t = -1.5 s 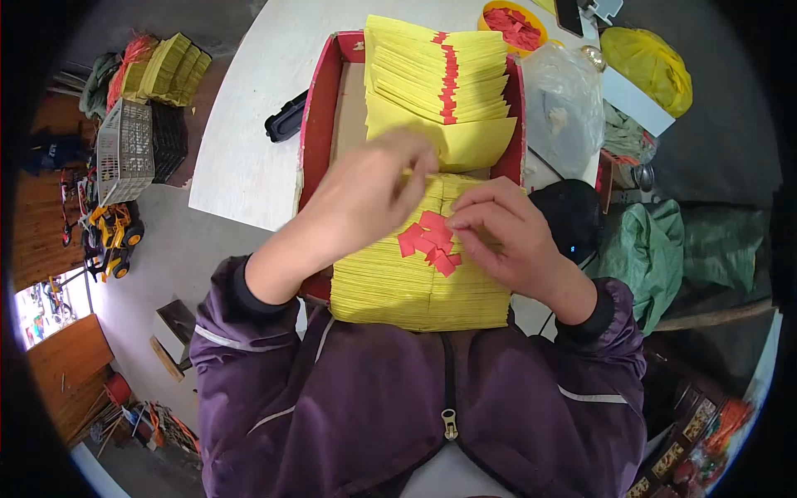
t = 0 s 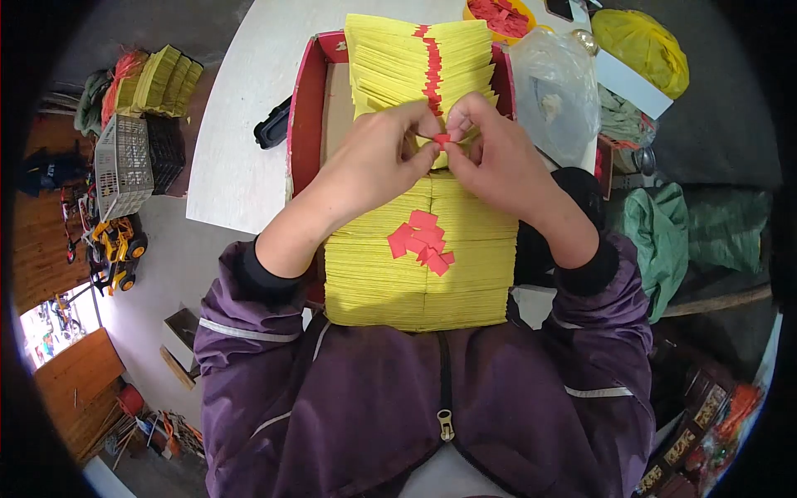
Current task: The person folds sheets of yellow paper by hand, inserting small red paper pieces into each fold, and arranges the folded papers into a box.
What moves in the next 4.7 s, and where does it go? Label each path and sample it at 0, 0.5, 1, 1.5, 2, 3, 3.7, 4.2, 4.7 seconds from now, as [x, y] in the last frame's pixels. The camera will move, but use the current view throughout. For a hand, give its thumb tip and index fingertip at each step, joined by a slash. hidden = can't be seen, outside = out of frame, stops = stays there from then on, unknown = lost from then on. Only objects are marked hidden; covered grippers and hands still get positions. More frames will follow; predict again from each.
yellow folded paper sheet: [441, 157] [444, 158] [430, 142] [430, 142] hidden hidden hidden hidden hidden
yellow folded paper sheet: hidden hidden hidden [436, 166] [445, 154] [453, 146] [424, 145] [424, 145] [437, 150]
small red paper piece: hidden hidden hidden hidden hidden hidden [415, 220] [426, 234] [436, 195]
left hand: [422, 156]/[427, 148] [425, 152]/[433, 144] [406, 138]/[408, 122] [410, 180]/[413, 162] [415, 144]/[414, 137] [421, 149]/[418, 143] [381, 163]/[380, 154] [393, 239]/[412, 231] [402, 136]/[401, 120]
right hand: [457, 153]/[454, 131] [463, 162]/[464, 136] [455, 166]/[450, 165] [453, 158]/[459, 152] [459, 161]/[460, 139] [539, 140]/[555, 117] [451, 241]/[416, 225] [451, 242]/[424, 229] [478, 174]/[474, 161]

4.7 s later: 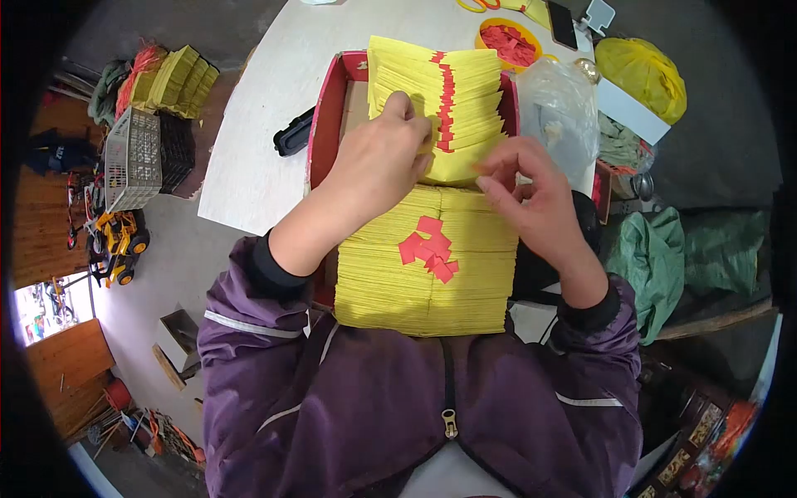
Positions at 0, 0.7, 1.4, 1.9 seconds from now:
small red paper piece: [446, 206] [457, 164] [458, 154] [448, 157]
left hand: [418, 152]/[418, 138] [438, 181]/[441, 169] [437, 168]/[442, 160] [431, 160]/[434, 152]
right hand: [485, 189]/[482, 178] [477, 164]/[469, 168] [465, 171]/[469, 148] [460, 189]/[462, 176]

